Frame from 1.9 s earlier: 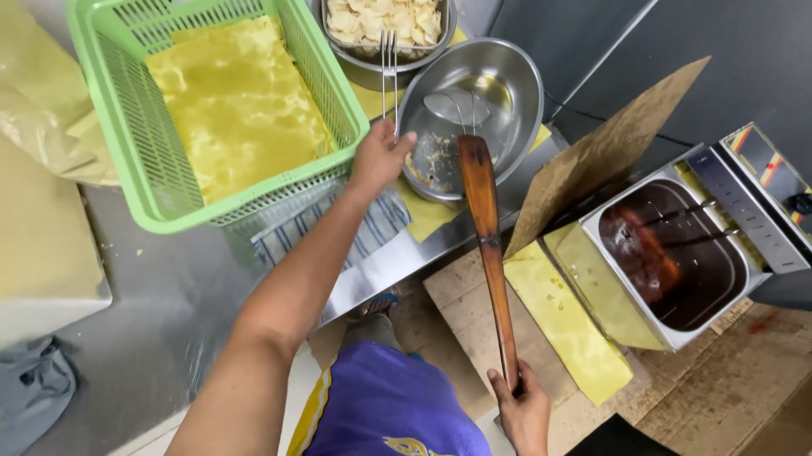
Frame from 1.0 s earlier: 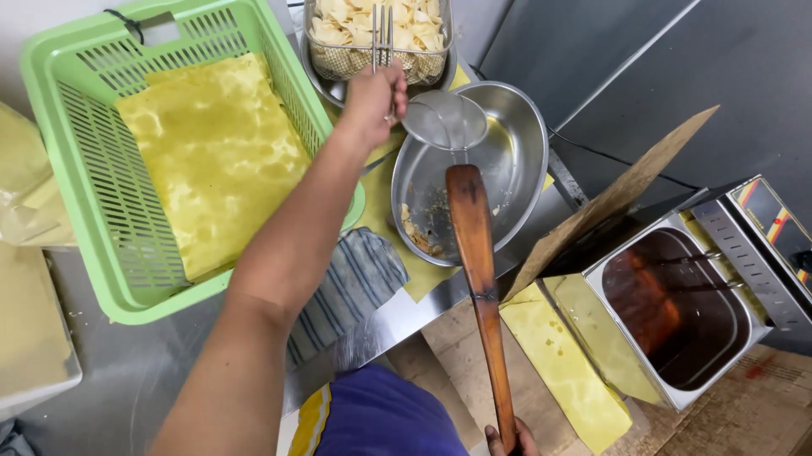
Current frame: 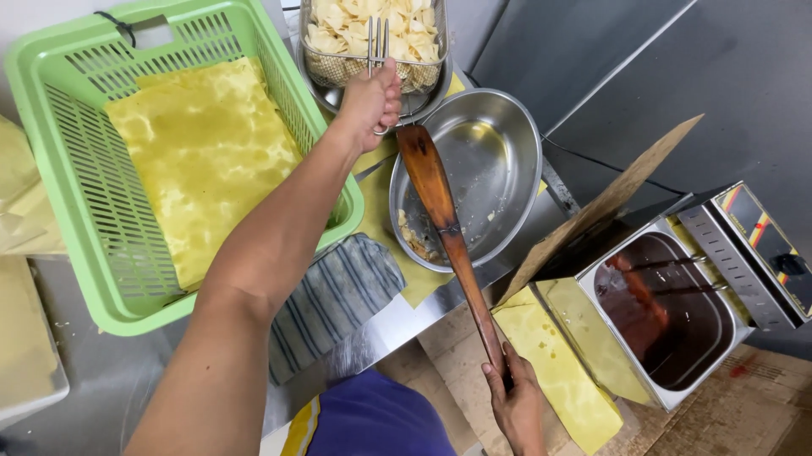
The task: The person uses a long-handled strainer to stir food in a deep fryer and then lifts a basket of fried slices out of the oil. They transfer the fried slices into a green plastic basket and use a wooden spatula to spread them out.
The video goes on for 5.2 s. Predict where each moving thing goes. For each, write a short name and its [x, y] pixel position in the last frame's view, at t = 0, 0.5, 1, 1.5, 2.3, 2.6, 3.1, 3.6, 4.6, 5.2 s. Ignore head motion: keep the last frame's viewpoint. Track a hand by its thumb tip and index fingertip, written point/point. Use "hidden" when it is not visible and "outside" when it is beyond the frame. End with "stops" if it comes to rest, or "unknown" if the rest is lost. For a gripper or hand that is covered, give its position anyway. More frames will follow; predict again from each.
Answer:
wire fryer basket: [374, 38] [383, 50] [395, 107] [430, 107] [494, 117] [508, 126] [671, 189] outside [778, 282] [372, 114]
batch of fried slices: [374, 28] [383, 44] [385, 100] [423, 101] [484, 114] [496, 119] [657, 185] outside [781, 281] [389, 97]
left hand: [393, 61]/[396, 84] [387, 107]/[386, 126] [393, 201]/[408, 228] [459, 321]/[433, 319] [265, 366]/[262, 384] [292, 352]/[284, 369] [297, 340]/[294, 362] [300, 336]/[294, 362] [303, 332]/[298, 358] [300, 339]/[293, 363]
right hand: [488, 366]/[506, 343] [503, 355]/[513, 335] [461, 278]/[449, 256] [486, 190]/[473, 188] [512, 184]/[507, 197] [526, 184]/[522, 199] [716, 260]/[698, 262] [784, 370]/[781, 383] [764, 359]/[774, 392] [449, 275]/[450, 275]

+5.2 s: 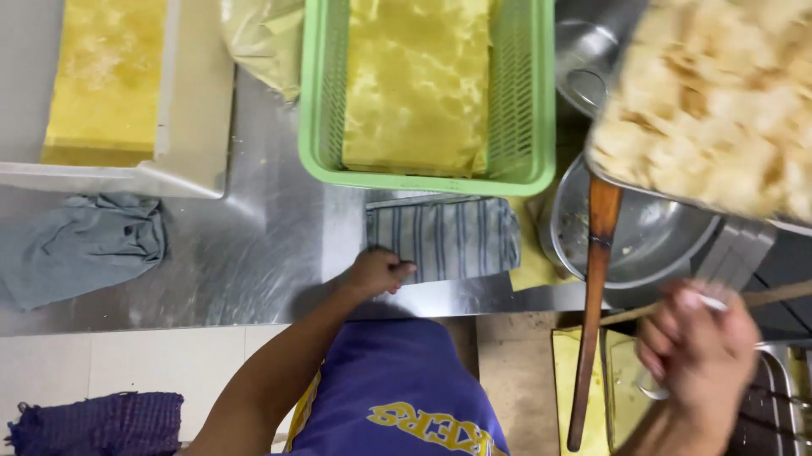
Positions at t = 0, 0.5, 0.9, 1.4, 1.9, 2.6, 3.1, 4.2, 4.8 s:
wire fryer basket: [717, 114] [475, 52] [465, 54] [492, 22] [495, 13] [525, 67] [472, 84] outside outside
green plastic basket: [429, 76] [436, 78] [440, 89] [436, 82] [436, 83] [432, 80] [436, 74] [433, 87] [441, 74]
batch of fried slices: [713, 104] [478, 64] [453, 82] [423, 92] [420, 85] stops
left hand: [416, 265]/[398, 282] [376, 186]/[364, 178] [387, 203]/[380, 194] [385, 196]/[378, 187] [387, 199]/[379, 187] [387, 202]/[377, 193] [388, 203]/[379, 191] [368, 191]/[359, 176] [376, 199]/[367, 186]
right hand: [683, 297]/[685, 297] [480, 193]/[488, 202] [476, 182]/[496, 188] [474, 153]/[483, 159] [478, 135]/[478, 125] [487, 235]/[484, 201] [496, 261]/[492, 226] outside outside

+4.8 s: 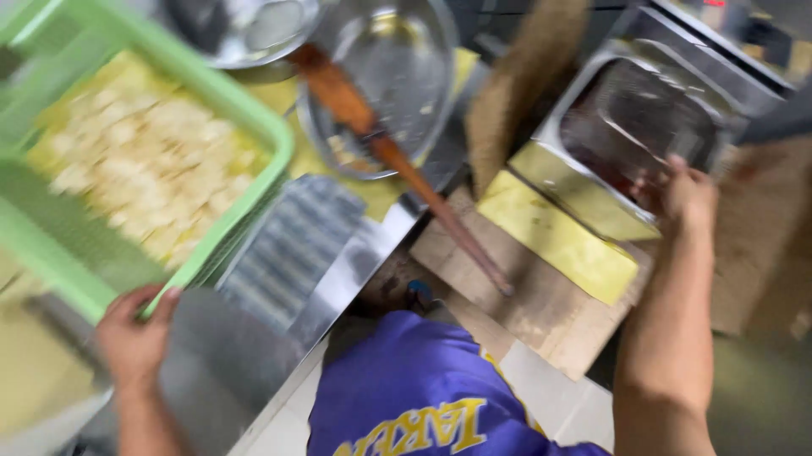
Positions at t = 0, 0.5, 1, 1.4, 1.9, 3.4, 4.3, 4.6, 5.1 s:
wire fryer basket: [660, 120] [553, 139] stops
mesh strainer with long wooden handle: [374, 134] [373, 131] [379, 121] [299, 142] [366, 154] [383, 128] [333, 122] [341, 143] [376, 98]
green plastic basket: [133, 152] [54, 179] [4, 196] [6, 204] [7, 205] [13, 207] [55, 185] [68, 179] [89, 183]
batch of fried slices: [150, 158] [150, 158] [150, 158] [150, 158] [140, 175] [126, 182] [147, 169] [145, 171] [144, 164]
right hand: [671, 155]/[665, 166] [407, 206]/[410, 171] [417, 223]/[416, 186] [351, 212]/[330, 173] [453, 208]/[408, 167] [441, 213]/[417, 167] [365, 201]/[355, 161] [386, 214]/[369, 169] [402, 193]/[401, 156]

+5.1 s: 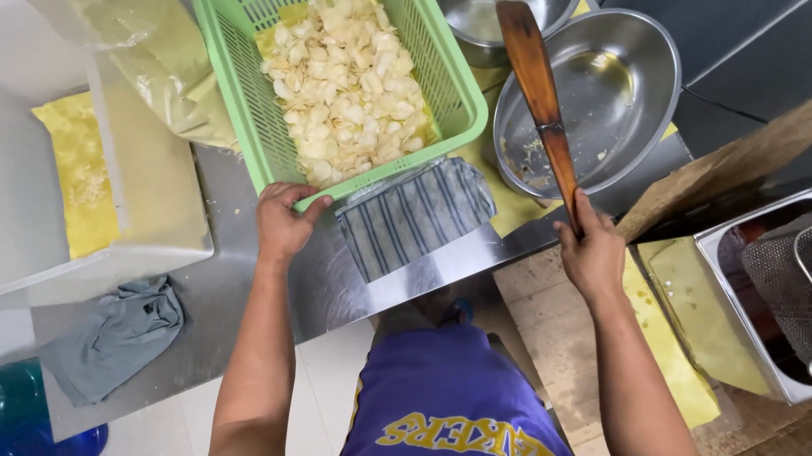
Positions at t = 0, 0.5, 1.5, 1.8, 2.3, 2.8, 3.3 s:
green plastic basket: [343, 86] [323, 81] [346, 93] [370, 147] hidden hidden hidden
left hand: [330, 199]/[316, 193] [329, 199]/[316, 194] [334, 197]/[324, 180] [399, 266]/[397, 243] outside outside outside
right hand: [558, 226]/[578, 193] [545, 239]/[578, 212] outside outside outside outside outside

